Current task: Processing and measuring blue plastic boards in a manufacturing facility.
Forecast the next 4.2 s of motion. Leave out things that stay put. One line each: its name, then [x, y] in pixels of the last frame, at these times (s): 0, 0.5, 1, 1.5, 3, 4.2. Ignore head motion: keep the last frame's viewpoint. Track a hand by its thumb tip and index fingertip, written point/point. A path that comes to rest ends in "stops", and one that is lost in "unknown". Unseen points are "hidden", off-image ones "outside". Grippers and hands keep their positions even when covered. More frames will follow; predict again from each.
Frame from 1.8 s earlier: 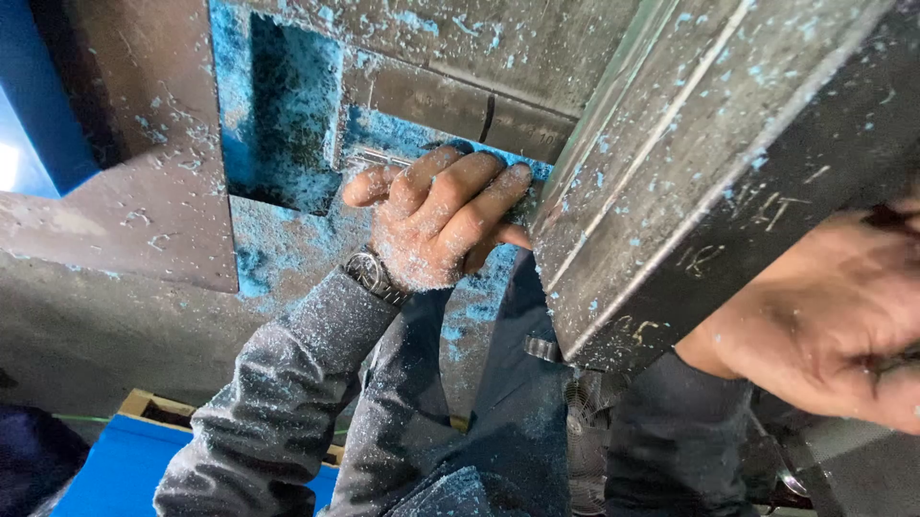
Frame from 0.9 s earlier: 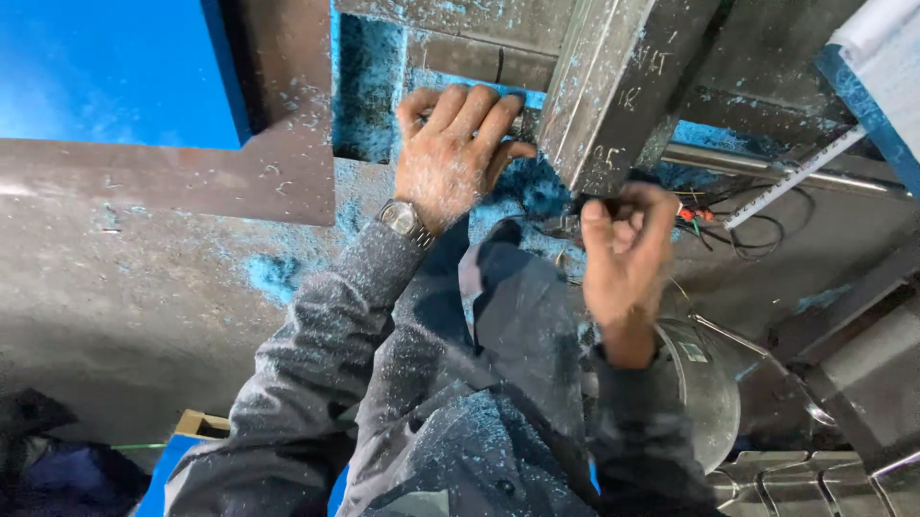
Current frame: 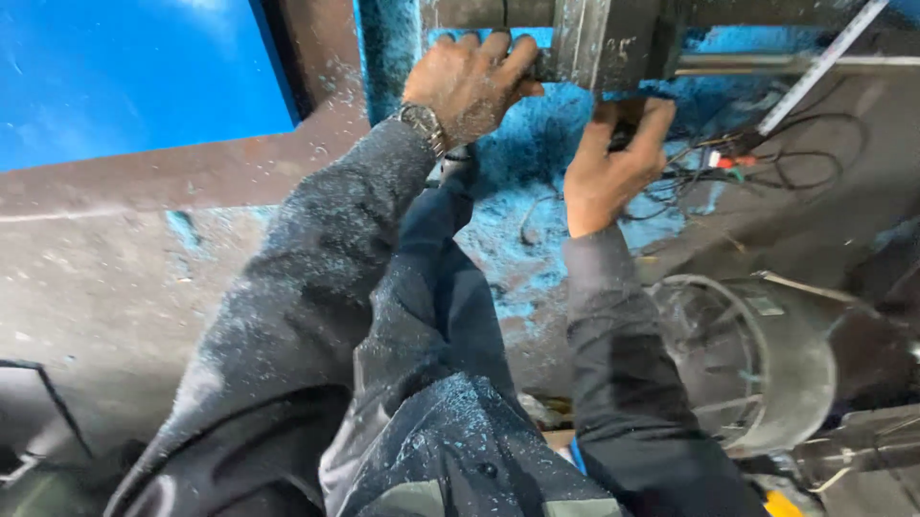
black clamp knob: [624, 126] [558, 108] [519, 153] [541, 80] [473, 80] [470, 159]
left hand: [535, 91]/[525, 52] [485, 84]/[480, 36] [461, 86]/[456, 42] [464, 76]/[453, 31] [520, 33]/outside [473, 104]/[457, 67]
right hand: [605, 103]/[620, 108] [561, 94]/[574, 103] [479, 172]/[545, 154] [535, 107]/[554, 105] [549, 75]/[536, 116] [498, 142]/[489, 165]

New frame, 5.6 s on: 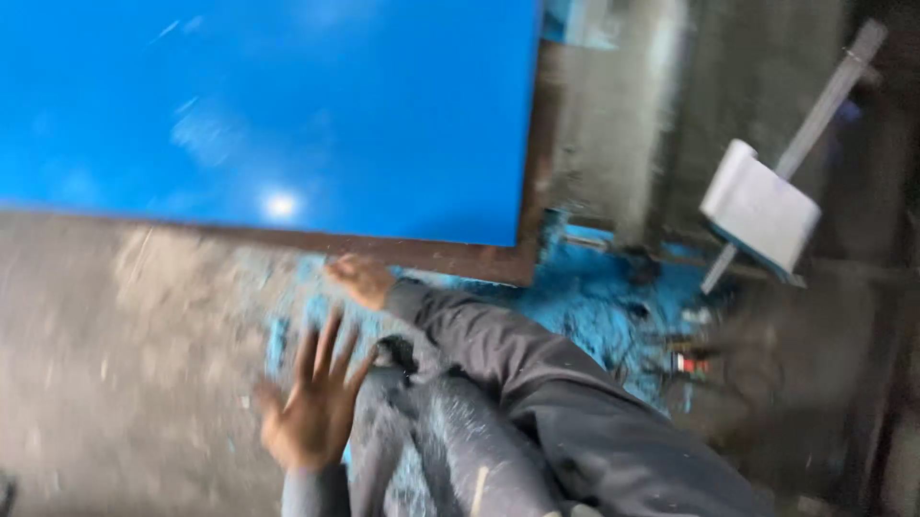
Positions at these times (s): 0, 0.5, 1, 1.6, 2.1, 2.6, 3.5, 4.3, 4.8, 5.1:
long metal ruler: [798, 151] [798, 151] [818, 131] [824, 85] hidden hidden outside [585, 42] [593, 54] [593, 52]
left hand: [251, 382]/[312, 327] [321, 315]/[324, 323] [606, 217]/[596, 216] [736, 162]/[737, 140] [720, 170]/[722, 143] [714, 173]/[713, 154] [455, 119]/[461, 73] [450, 82]/[457, 25] stops
right hand: [329, 273]/[353, 288] [492, 261]/[473, 253] [707, 206]/[703, 213] [781, 95]/[780, 103] unknown

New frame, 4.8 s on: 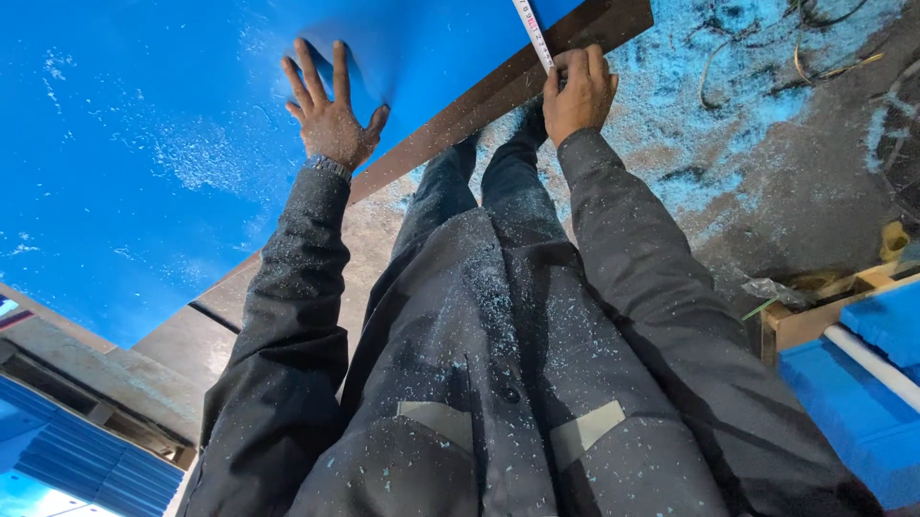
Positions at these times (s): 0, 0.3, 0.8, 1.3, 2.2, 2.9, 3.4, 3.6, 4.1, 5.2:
large blue plastic board: [194, 129] [194, 129] [194, 129] [194, 129] [194, 129] outside [297, 21] [285, 55] [173, 78] [236, 80]
long metal ruler: [533, 34] [531, 32] [519, 9] outside outside stops
left hand: [388, 109]/[342, 46] [387, 110]/[339, 47] [393, 115]/[341, 53] [395, 107]/[340, 53] [571, 71]/[592, 56] [445, 271]/[448, 267] [256, 247]/[261, 246] [182, 251]/[185, 253] outside unknown
right hand: [552, 70]/[560, 62] [552, 71]/[559, 62] [558, 82]/[565, 72] [751, 74]/[755, 60] [684, 27]/outside outside [641, 5]/[707, 7] [627, 36]/[676, 52] [548, 128]/[601, 130] [570, 80]/[638, 122]

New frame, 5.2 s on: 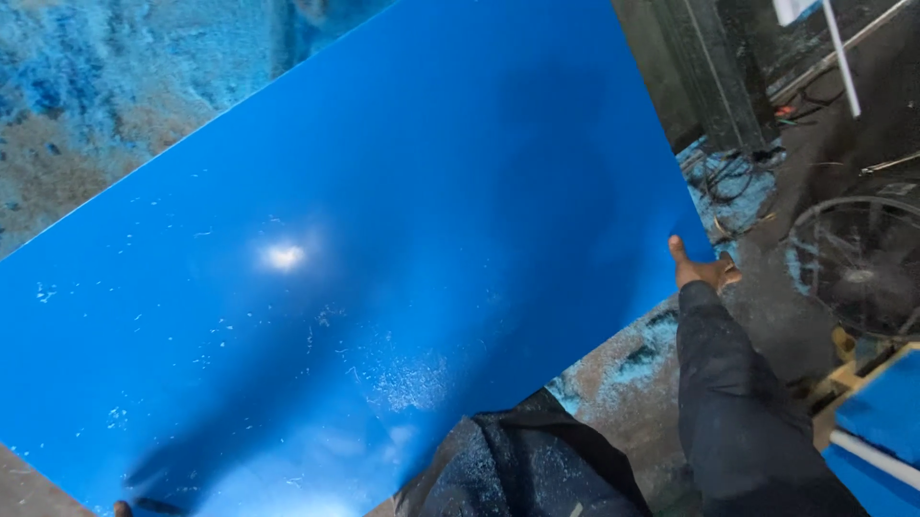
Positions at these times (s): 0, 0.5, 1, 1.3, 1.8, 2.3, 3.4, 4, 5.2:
large blue plastic board: [367, 273] [378, 268] [379, 257] [394, 241] [399, 198] [401, 196] [413, 237] [386, 252] [401, 256]
right hand: [677, 239]/[734, 261] [693, 227]/[699, 244] [702, 222]/[740, 242] [625, 149]/[664, 122] [561, 69]/[596, 41] outside [671, 249]/[703, 281] [663, 270]/[677, 278] [685, 276]/[669, 293]

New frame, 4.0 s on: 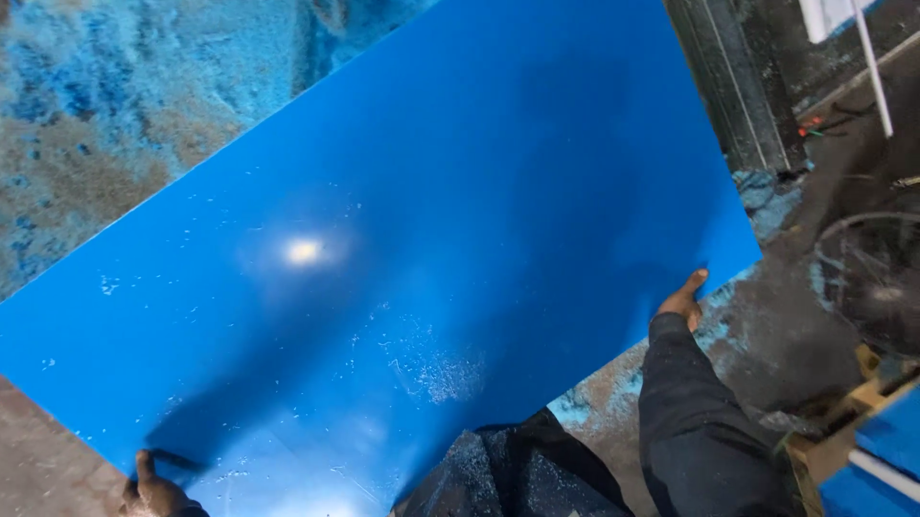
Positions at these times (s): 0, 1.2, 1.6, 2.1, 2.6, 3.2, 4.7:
large blue plastic board: [395, 251] [410, 257] [409, 251] [411, 240] [381, 237] stops
long metal ruler: [873, 69] [873, 69] [873, 69] [873, 69] [873, 69] [873, 69] [780, 26]
black clamp knob: hidden hidden hidden hidden [741, 158] [700, 144] [625, 221]
left hand: [143, 450]/[142, 459] [115, 441]/[132, 425] [119, 439]/[136, 423] [140, 419]/[115, 453] [320, 294]/[266, 295] [492, 327]/[470, 319] [571, 257]/[516, 240]
right hand: [681, 277]/[697, 286] [703, 286]/[686, 303] [702, 283]/[684, 301] [699, 277]/[685, 293] [722, 177]/[757, 175] [677, 138]/[715, 119] [770, 128]/[764, 128]

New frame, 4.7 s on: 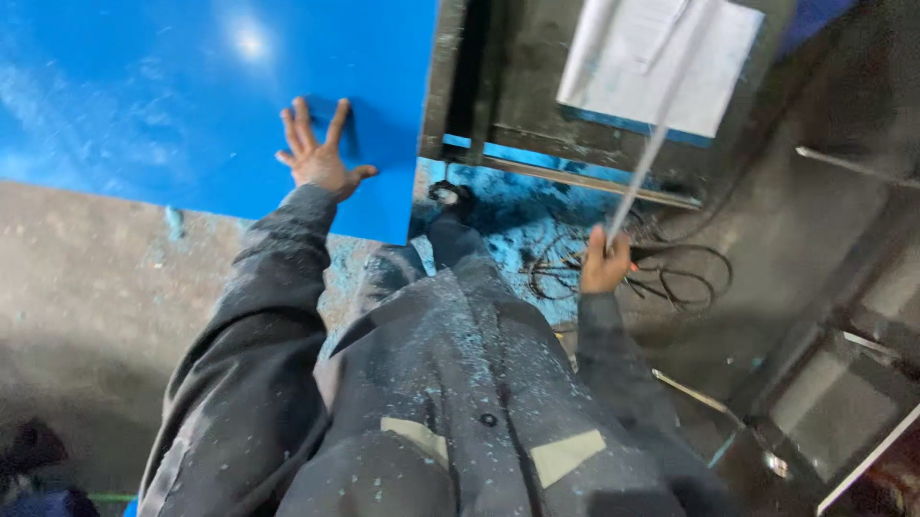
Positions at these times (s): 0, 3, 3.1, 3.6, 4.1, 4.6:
long metal ruler: [661, 129] hidden hidden outside [612, 63] [578, 14]
right hand: [597, 230]/[597, 232] [330, 7]/outside [326, 6]/outside [380, 99]/[409, 66] [565, 213]/[579, 212] [532, 151]/[543, 149]

